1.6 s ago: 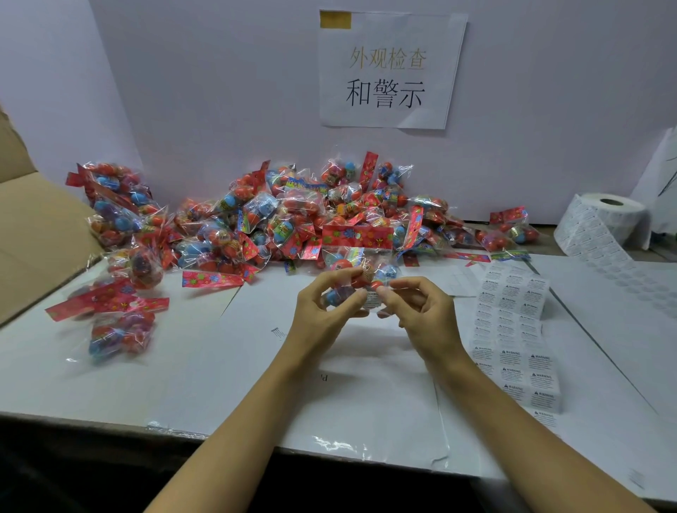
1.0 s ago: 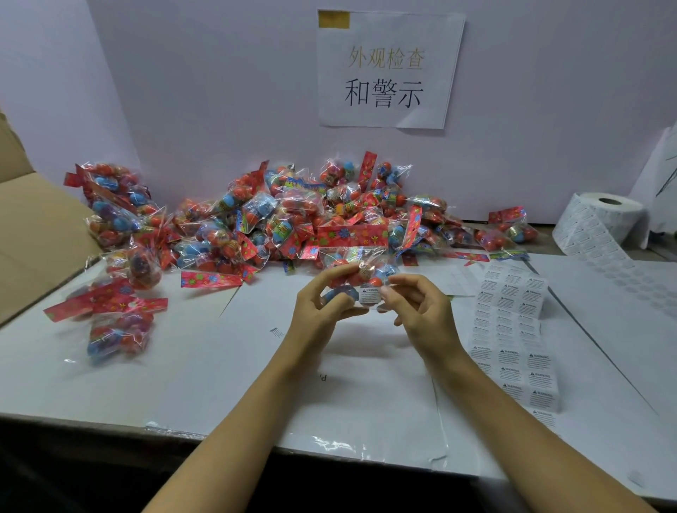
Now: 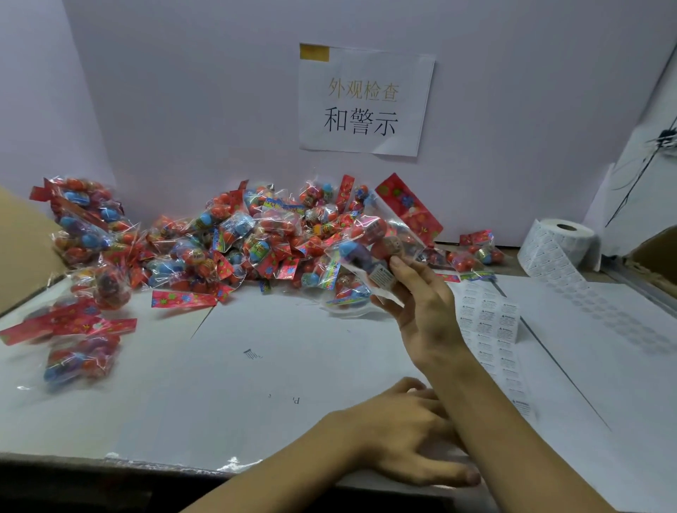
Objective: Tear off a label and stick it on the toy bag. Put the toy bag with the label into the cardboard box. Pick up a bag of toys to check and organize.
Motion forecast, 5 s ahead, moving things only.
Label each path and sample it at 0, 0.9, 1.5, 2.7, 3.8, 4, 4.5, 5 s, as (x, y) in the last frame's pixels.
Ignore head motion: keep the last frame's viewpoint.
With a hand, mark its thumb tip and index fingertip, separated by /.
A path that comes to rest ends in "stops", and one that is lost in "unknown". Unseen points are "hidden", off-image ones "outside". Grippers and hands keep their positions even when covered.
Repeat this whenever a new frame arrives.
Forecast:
toy bag with red header: (381, 238) (467, 376) hidden hidden hidden hidden hidden hidden
toy bag with green-blue header: (348, 298) (348, 298) (348, 298) (354, 299) (337, 326) (336, 327) (331, 334) (334, 339)
small white warning label: (382, 276) (505, 403) hidden hidden hidden hidden hidden hidden
left hand: (470, 462)/(478, 433) (380, 346)/(383, 350) (378, 342)/(387, 344) (313, 330)/(319, 313) (335, 302)/(339, 317) (331, 297)/(338, 315) (330, 315)/(332, 326) (333, 316)/(334, 328)
right hand: (390, 264)/(390, 260) (498, 378)/(499, 380) (587, 343)/(586, 354) (361, 310)/(368, 298) (352, 289)/(359, 295) (348, 290)/(348, 307) (333, 306)/(330, 321) (335, 310)/(334, 323)

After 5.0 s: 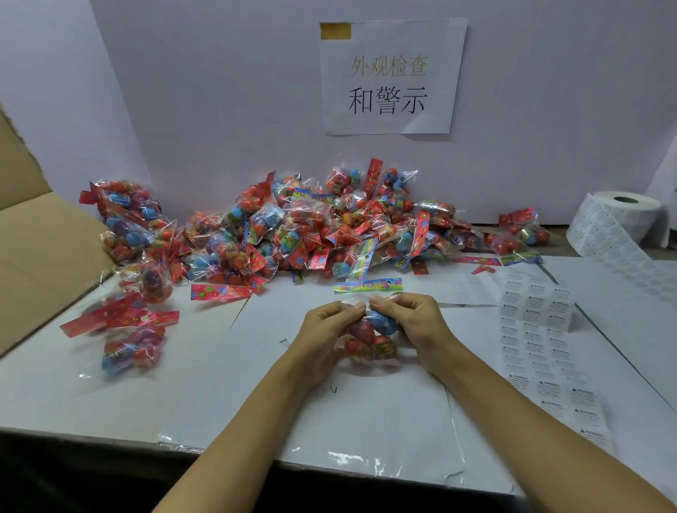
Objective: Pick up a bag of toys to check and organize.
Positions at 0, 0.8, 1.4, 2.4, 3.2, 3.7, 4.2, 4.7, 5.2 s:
toy bag with green-blue header: (369, 328) (365, 273) (352, 274) (353, 274) (372, 273) (371, 273) (364, 271) (357, 264) (381, 294)
left hand: (367, 305)/(369, 317) (355, 307)/(356, 301) (360, 305)/(355, 296) (337, 290)/(353, 296) (372, 327)/(371, 314) (372, 305)/(375, 315) (366, 305)/(360, 305) (344, 299)/(350, 302) (367, 331)/(365, 329)
right hand: (369, 299)/(368, 313) (378, 285)/(369, 294) (364, 303)/(373, 312) (379, 281)/(371, 305) (358, 298)/(359, 288) (377, 288)/(367, 294) (360, 299)/(367, 324) (379, 281)/(362, 305) (392, 268)/(379, 280)

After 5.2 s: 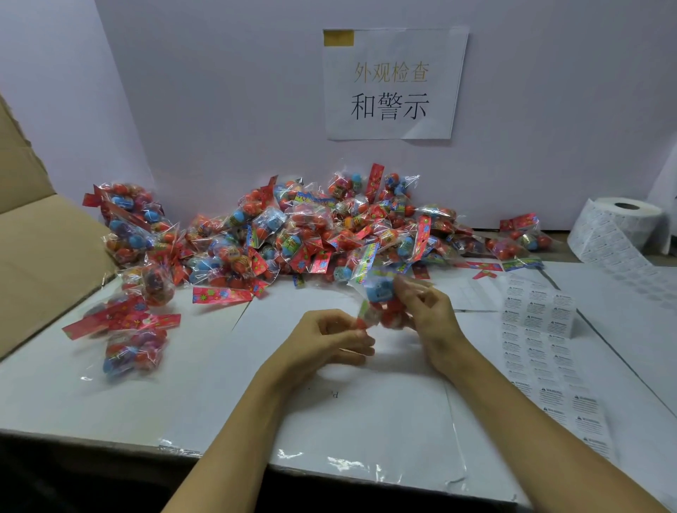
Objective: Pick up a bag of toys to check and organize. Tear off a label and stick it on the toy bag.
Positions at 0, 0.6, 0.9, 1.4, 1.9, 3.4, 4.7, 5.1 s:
toy bag with green-blue header: (383, 299) (367, 340) (367, 339) (302, 314) stops
strip of white labels: (544, 362) (544, 362) (544, 362) (544, 362) (537, 361) (438, 359) (436, 364) (436, 364)
left hand: (368, 336)/(367, 334) (357, 317)/(361, 324) (358, 314)/(347, 289) (362, 303)/(350, 301) (506, 422)/(505, 410) (430, 378)/(398, 341) (413, 346)/(394, 289) (413, 345)/(394, 288)
right hand: (394, 272)/(381, 284) (359, 314)/(361, 325) (360, 314)/(361, 305) (397, 261)/(409, 257) (417, 212)/(388, 234) (423, 361)/(419, 346) (426, 342)/(425, 336) (425, 344)/(427, 336)

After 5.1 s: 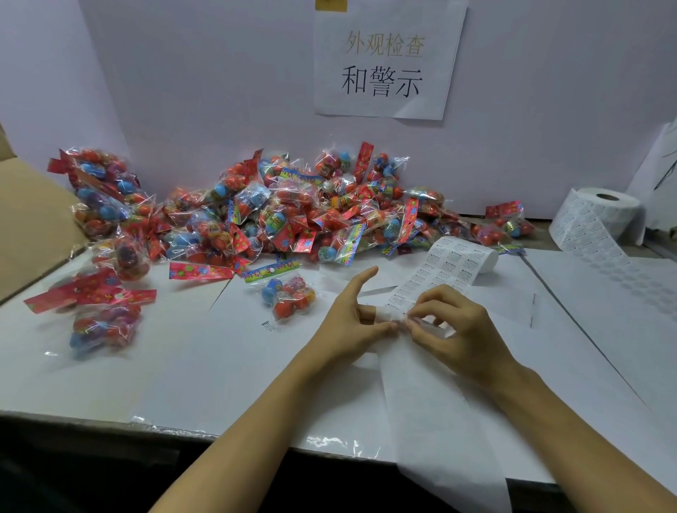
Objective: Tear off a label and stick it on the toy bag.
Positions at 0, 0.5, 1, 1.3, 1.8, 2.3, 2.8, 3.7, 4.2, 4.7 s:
toy bag with green-blue header: (285, 293) (285, 293) (285, 293) (285, 293) (285, 293) (285, 293) (285, 293) (325, 285) (362, 309) (362, 305)
strip of white labels: (417, 344) (415, 345) (415, 346) (415, 346) (414, 344) (467, 333) stops
small white warning label: hidden hidden hidden hidden (412, 318) (395, 289) (371, 274) (404, 233) (416, 242) (414, 238)
left hand: (395, 326)/(379, 268) (395, 329)/(384, 271) (395, 331)/(387, 273) (392, 328)/(389, 267) (389, 331)/(392, 276) (377, 273)/(391, 295) (352, 259)/(377, 272) (340, 281)/(301, 247) (363, 296)/(371, 294) (358, 280)/(366, 281)
right hand: (407, 325)/(410, 317) (407, 328)/(410, 326) (411, 323)/(416, 327) (406, 329)/(412, 330) (421, 314)/(426, 324) (407, 285)/(411, 291) (373, 276)/(380, 277) (365, 271)/(403, 238) (372, 283)/(409, 249) (370, 275)/(408, 244)

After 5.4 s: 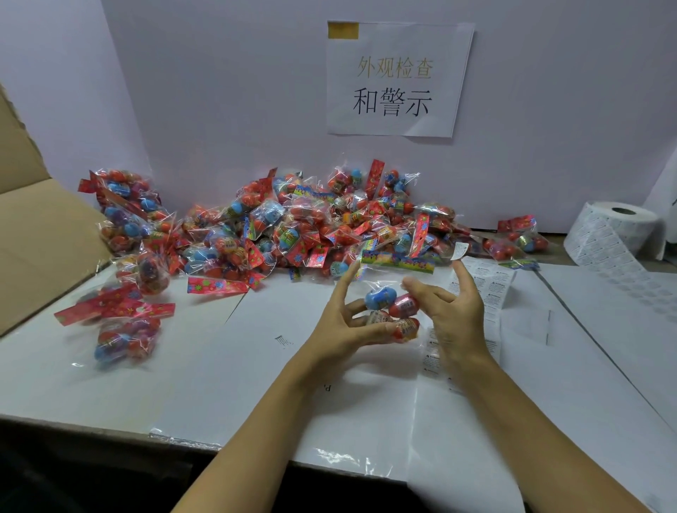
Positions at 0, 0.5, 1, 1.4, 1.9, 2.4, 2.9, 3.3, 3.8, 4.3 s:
toy bag with green-blue header: (391, 303) (370, 278) (370, 278) (371, 278) (363, 273) stops
small white warning label: (459, 251) (413, 276) (385, 302) (386, 303) (382, 300) (381, 302) (377, 291) (375, 296) stops
left hand: (397, 326)/(362, 259) (387, 309)/(376, 272) (387, 309)/(379, 272) (387, 309)/(379, 275) (376, 297)/(372, 272) (372, 294)/(373, 274) (380, 298)/(368, 265) (372, 299)/(368, 271) (368, 302)/(369, 272) (368, 291)/(372, 278)
right hand: (407, 276)/(450, 259) (416, 278)/(413, 287) (388, 306)/(395, 311) (388, 306)/(394, 311) (391, 290)/(394, 297) (390, 295)/(398, 295) (380, 298)/(400, 272) (386, 294)/(403, 272) (390, 294)/(407, 270) (387, 289)/(407, 269)

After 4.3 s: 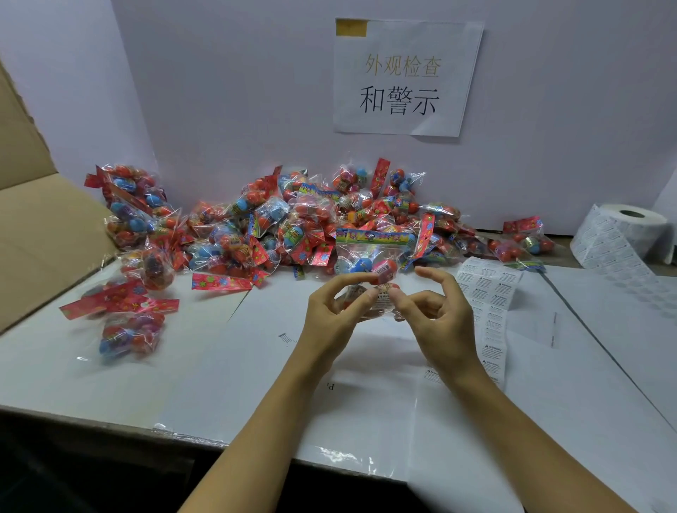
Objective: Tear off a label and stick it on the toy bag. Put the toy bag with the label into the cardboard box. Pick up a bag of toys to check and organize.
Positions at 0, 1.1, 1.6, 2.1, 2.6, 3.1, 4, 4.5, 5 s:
toy bag with green-blue header: (370, 272) (381, 312) (427, 328) outside outside outside hidden hidden hidden
toy bag with green-blue header: hidden (360, 261) (360, 261) (360, 261) (360, 261) (360, 261) (355, 301) (373, 325) (381, 329)
small white warning label: (383, 299) hidden (437, 354) hidden hidden hidden hidden hidden hidden
left hand: (373, 290)/(377, 277) (371, 291)/(378, 293) (407, 312)/(411, 316) (450, 364)/(459, 357) (429, 342)/(436, 341) (362, 303)/(366, 302) (347, 285)/(328, 254) (368, 311)/(368, 309) (374, 310)/(376, 312)
right hand: (392, 289)/(412, 269) (394, 293)/(392, 291) (447, 315)/(454, 310) outside (482, 314)/(482, 319) (372, 294)/(366, 300) (393, 273)/(387, 281) (370, 301)/(370, 309) (375, 307)/(377, 316)

